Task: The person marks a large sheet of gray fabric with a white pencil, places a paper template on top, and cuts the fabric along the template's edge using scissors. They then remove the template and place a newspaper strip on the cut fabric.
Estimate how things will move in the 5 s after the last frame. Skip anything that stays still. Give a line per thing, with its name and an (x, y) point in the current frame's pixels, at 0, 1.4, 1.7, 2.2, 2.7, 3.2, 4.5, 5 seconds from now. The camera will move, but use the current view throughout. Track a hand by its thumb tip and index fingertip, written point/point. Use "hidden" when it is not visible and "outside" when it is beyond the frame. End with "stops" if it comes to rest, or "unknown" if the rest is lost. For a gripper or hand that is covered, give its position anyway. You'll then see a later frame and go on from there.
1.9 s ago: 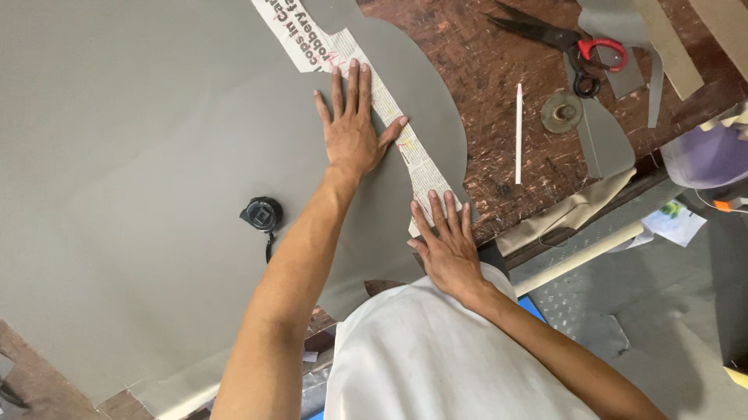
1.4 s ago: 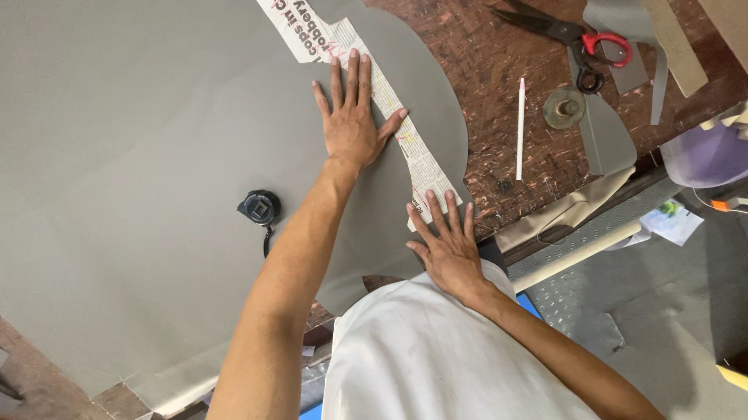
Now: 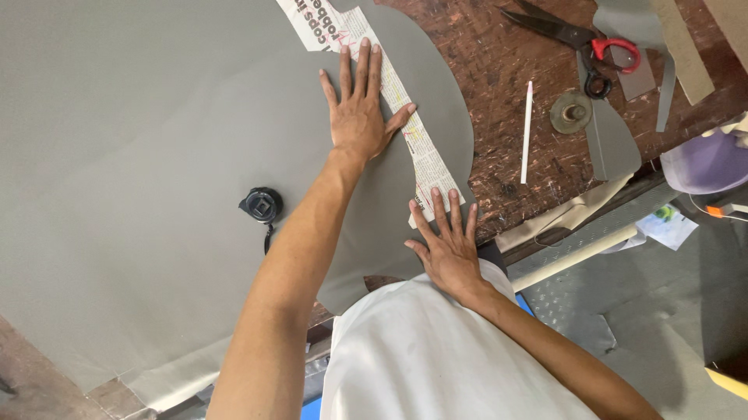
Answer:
round metal disc weight: (570, 113) (570, 113) (570, 113) (570, 113) (570, 113) (567, 113) (423, 195) (424, 196)
left hand: (421, 106)/(374, 43) (421, 214)/(436, 188) (416, 220)/(439, 188) (412, 229)/(443, 187) (414, 230)/(444, 187) (416, 231)/(447, 186) (425, 166)/(424, 133) (414, 162)/(420, 129)
right hand: (408, 245)/(412, 202) (416, 261)/(412, 226) (442, 272)/(436, 236) (444, 272)/(437, 237) (532, 164)/(528, 155) (567, 117)/(574, 98) (430, 209)/(429, 167) (429, 209)/(427, 167)

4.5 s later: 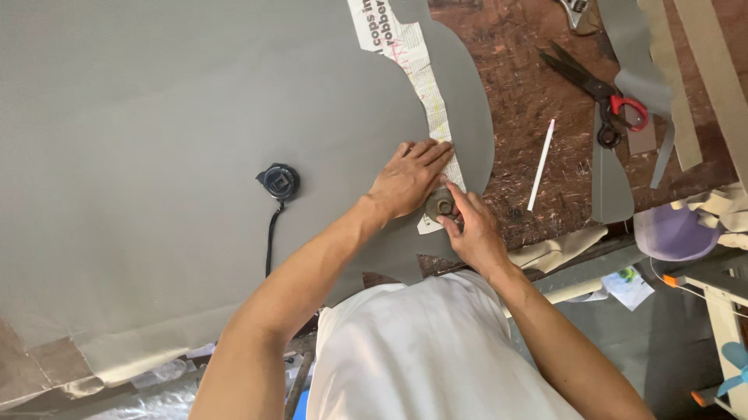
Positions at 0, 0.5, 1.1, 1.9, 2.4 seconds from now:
long newspaper template strip: (428, 93) (425, 91) (425, 90) (425, 77) (421, 76)
left hand: (444, 180)/(449, 150) (434, 175)/(446, 146) (430, 158)/(442, 125) (433, 111)/(421, 62) (435, 118)/(414, 60)

